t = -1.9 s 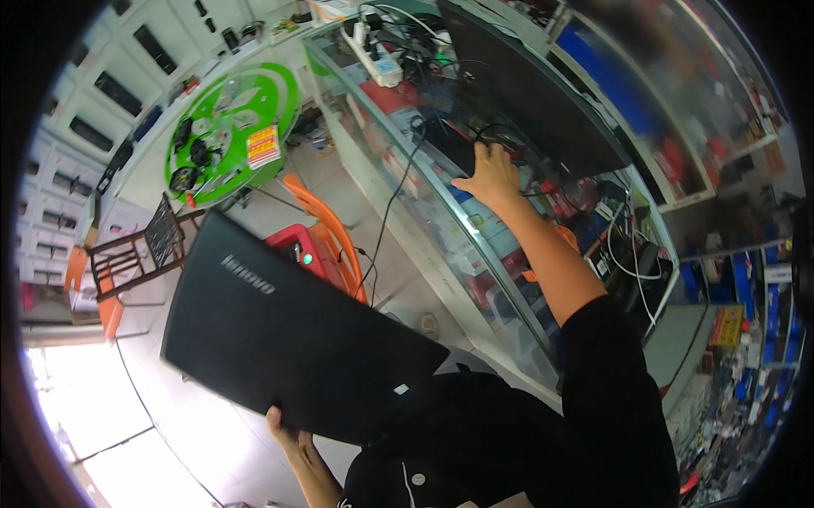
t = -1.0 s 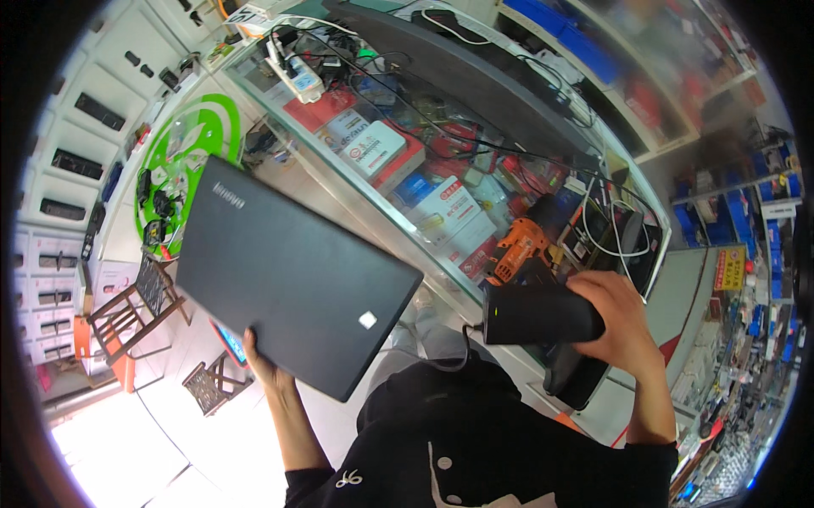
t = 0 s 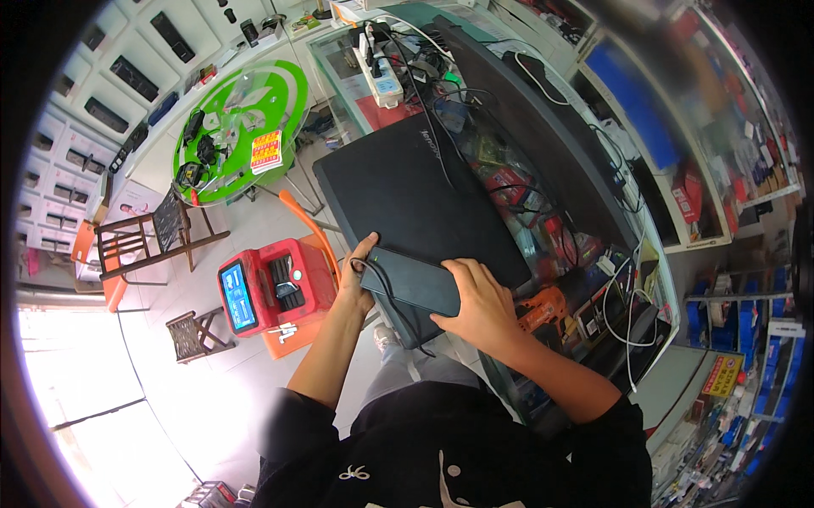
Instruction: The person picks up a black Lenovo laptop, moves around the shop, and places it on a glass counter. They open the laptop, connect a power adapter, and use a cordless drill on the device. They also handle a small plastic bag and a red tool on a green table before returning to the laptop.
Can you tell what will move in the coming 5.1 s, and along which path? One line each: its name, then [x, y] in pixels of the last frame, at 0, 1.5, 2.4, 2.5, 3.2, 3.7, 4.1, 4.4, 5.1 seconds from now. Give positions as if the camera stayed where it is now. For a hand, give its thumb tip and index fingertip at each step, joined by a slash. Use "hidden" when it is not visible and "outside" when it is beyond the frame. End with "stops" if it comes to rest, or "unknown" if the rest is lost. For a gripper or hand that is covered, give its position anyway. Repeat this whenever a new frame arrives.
closed black Lenovo laptop: [420, 216] [420, 227] [447, 212] [452, 211] [433, 192] [453, 209] stops
black power adapter with green light and cord: [410, 282] [566, 351] [566, 351] [566, 351] [566, 351] [566, 351] [475, 321] [402, 295] [421, 322]
open black ThinkPad laptop: [541, 133] [541, 133] [564, 135] [565, 134] [515, 153] [512, 184] [510, 187] [481, 185] [459, 204]
left hand: [371, 234]/[374, 244] [371, 231]/[380, 237] [404, 208]/[403, 213] [410, 202]/[407, 209] [453, 223]/[418, 198] [445, 300]/[461, 326] [418, 285]/[446, 311] [455, 277]/[448, 294] [386, 281]/[404, 306]
right hand: [439, 312]/[448, 261] [618, 259]/[657, 229] [649, 217]/[668, 207] [645, 220]/[665, 208] [542, 273]/[554, 246] [544, 284]/[552, 260] [544, 276]/[559, 254] [518, 291]/[537, 262] [463, 297]/[490, 243]

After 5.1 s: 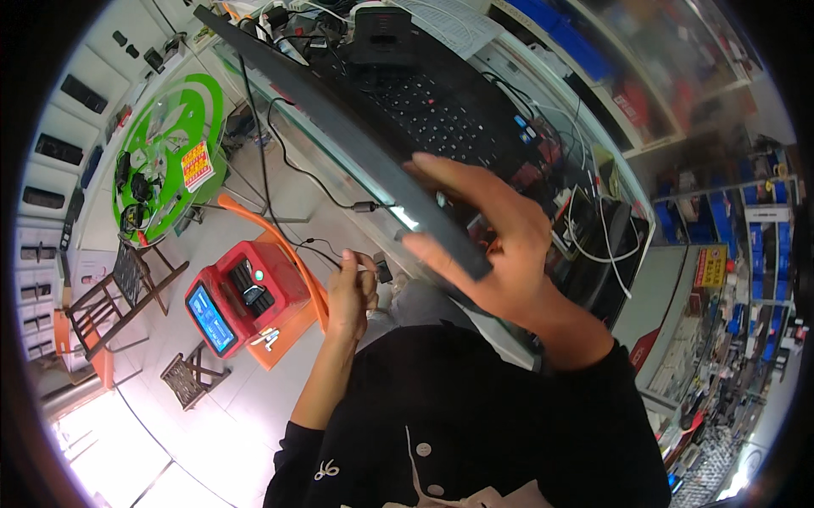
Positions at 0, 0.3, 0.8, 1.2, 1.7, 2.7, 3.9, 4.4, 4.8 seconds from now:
black power adapter with green light and cord: [383, 269] [335, 389] hidden hidden hidden hidden outside [647, 197] [566, 241]
open black ThinkPad laptop: [388, 133] [372, 123] [395, 114] stops
black rectangular power brick: [383, 36] [383, 36] [376, 24] [398, 3] [477, 16] [429, 7] stops
left hand: [343, 248]/[370, 268] [292, 254]/[337, 271] [206, 115]/[264, 163] [216, 62]/[264, 115] [240, 13]/[287, 75] outside/[436, 16] unknown
right hand: [419, 225]/[430, 156] [405, 239]/[412, 167] [349, 49]/[387, 13] [387, 16]/outside [456, 11]/outside [401, 13]/[405, 13] [346, 310]/[354, 349] [724, 123]/[721, 155] [596, 152]/[596, 174]

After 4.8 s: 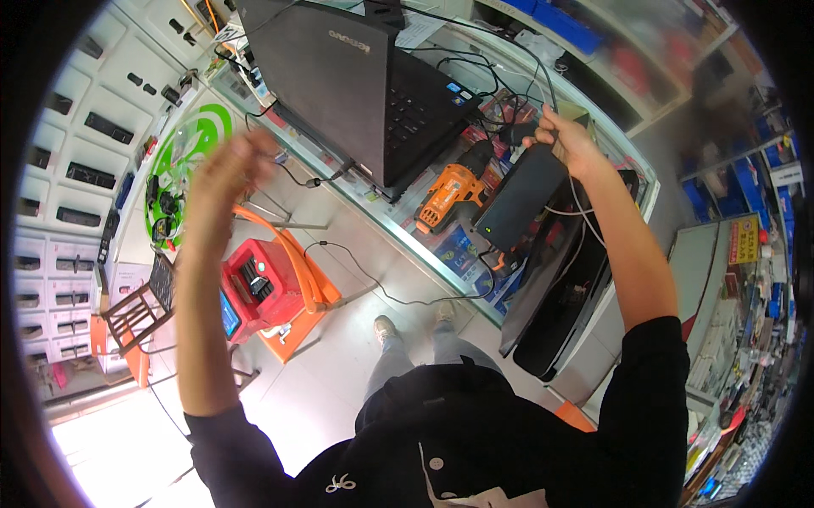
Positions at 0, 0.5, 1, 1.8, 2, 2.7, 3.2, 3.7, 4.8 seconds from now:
black power adapter with green light and cord: [521, 197] [516, 205] [502, 208] hidden hidden hidden hidden hidden hidden
orange and black cordless drill: [452, 190] [454, 196] [366, 292] outside outside [124, 495] [105, 473] [82, 426] [95, 354]
left hand: [250, 150]/[272, 145] [445, 229]/[428, 179] [362, 320]/[333, 288] [239, 487]/[215, 493] [242, 507]/outside [170, 494]/[171, 486] [145, 470]/[144, 459] [111, 414]/[115, 413] [109, 353]/[111, 352]
right hand: [544, 101]/[549, 124] [536, 114]/[534, 133] [510, 116]/[510, 135] [274, 493]/[217, 483] [243, 493]/[209, 489] [179, 472]/[164, 470] [142, 460]/[131, 451] [115, 421]/[106, 412] [119, 404]/[118, 397]

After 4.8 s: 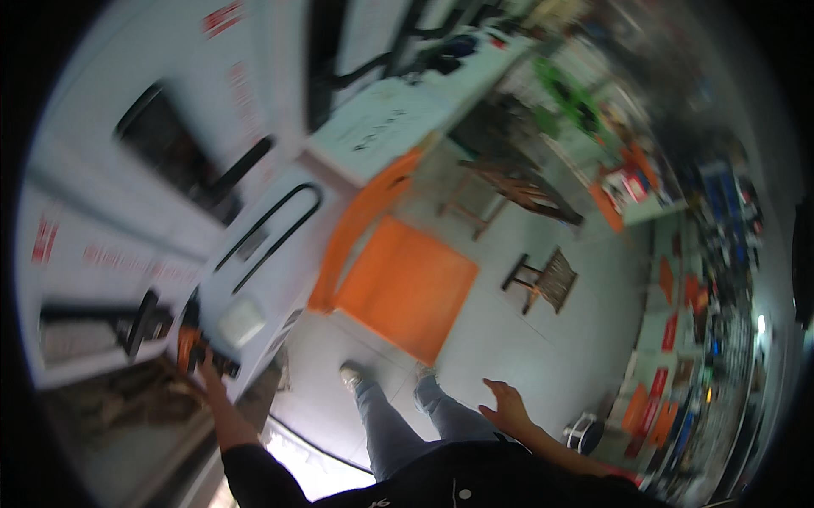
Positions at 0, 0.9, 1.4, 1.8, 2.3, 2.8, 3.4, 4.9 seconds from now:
orange and black cordless drill: [193, 345] [540, 383] hidden hidden hidden hidden hidden hidden
small clear plastic bag: hidden hidden hidden hidden hidden [583, 104] [583, 104] [578, 85]
left hand: [207, 348]/[206, 345] [610, 359]/[607, 367] [649, 324]/[642, 329] [660, 296]/[656, 300] [642, 246]/[639, 248] [618, 176]/[615, 178] [603, 151]/[599, 154] [600, 154]/[594, 156]
right hand: [480, 408]/[485, 381] [613, 358]/[616, 346] [615, 400]/[614, 399] [608, 388]/[606, 390] [661, 253]/[660, 252] [630, 172]/[628, 168] [596, 125]/[599, 116] [578, 84]/[575, 86]

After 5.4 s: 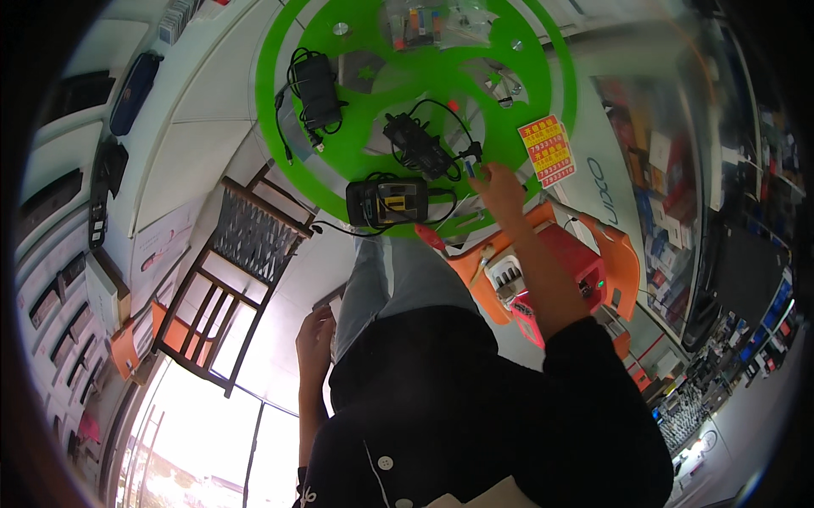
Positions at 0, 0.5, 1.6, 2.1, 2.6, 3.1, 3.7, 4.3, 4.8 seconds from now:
small clear plastic tube: [471, 169] [480, 119] [403, 164] [444, 252] [447, 319] [442, 329] [421, 323] [367, 264] [408, 145]
small red cap: [453, 105] [453, 105] [446, 105] [489, 223] [485, 298] [475, 315] [440, 312] [379, 251] [417, 130]
clear tube with black cap: [515, 197] [515, 197] [515, 197] [515, 197] [515, 197] [515, 197] [515, 197] [510, 181] [498, 101]
left hand: [327, 321]/[326, 310] [330, 289]/[333, 277] [405, 187]/[397, 166] [438, 254]/[440, 220] [439, 306]/[441, 276] [444, 327]/[437, 301] [415, 328]/[412, 313] [365, 272]/[365, 255] [403, 149]/[396, 139]
right hand: [472, 179]/[484, 170] [481, 128]/[476, 129] [459, 106]/[450, 99] [509, 219]/[491, 188] [490, 296]/[492, 257] [475, 316]/[483, 294] [429, 323]/[434, 300] [497, 183]/[512, 187] [492, 105]/[497, 101]

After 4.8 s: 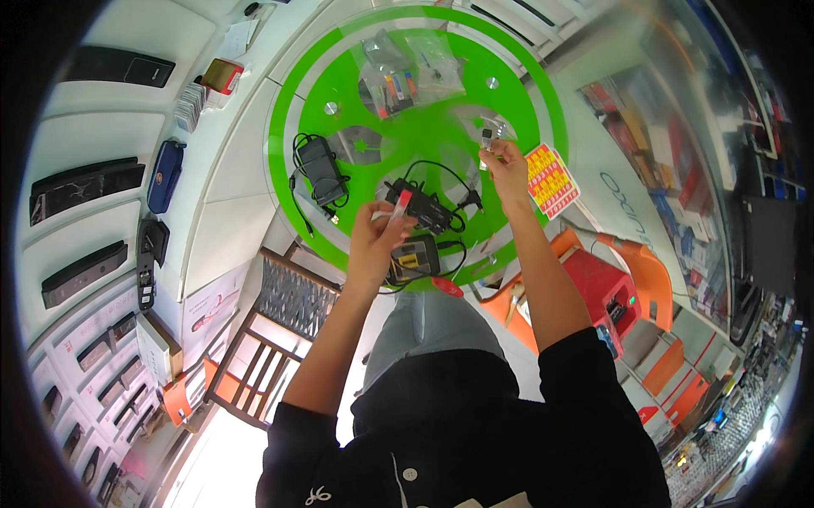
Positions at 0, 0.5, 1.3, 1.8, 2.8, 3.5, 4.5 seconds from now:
small clear plastic bag: [436, 70] [436, 70] [436, 70] [434, 73] [337, 79] [376, 101] [511, 99]
small clear plastic tube: [398, 212] [405, 131] [444, 138] [438, 131] [438, 131] [438, 131] hidden
small red cap: [404, 197] [406, 119] [454, 136] [454, 126] [454, 126] [454, 126] hidden
clear tube with black cap: [486, 145] [434, 64] [420, 74] [484, 77] [388, 104] [382, 68] [561, 292]
left hand: [398, 214]/[393, 206] [412, 134]/[405, 131] [441, 148]/[446, 134] [428, 111]/[434, 99] [293, 52]/[282, 52] [332, 40]/[344, 27] [420, 379]/[489, 188]
right hand: [481, 151]/[486, 145] [431, 73]/[441, 64] [420, 82]/[428, 72] [480, 77]/[483, 71] [403, 129]/[384, 86] [363, 108]/[428, 40] unknown

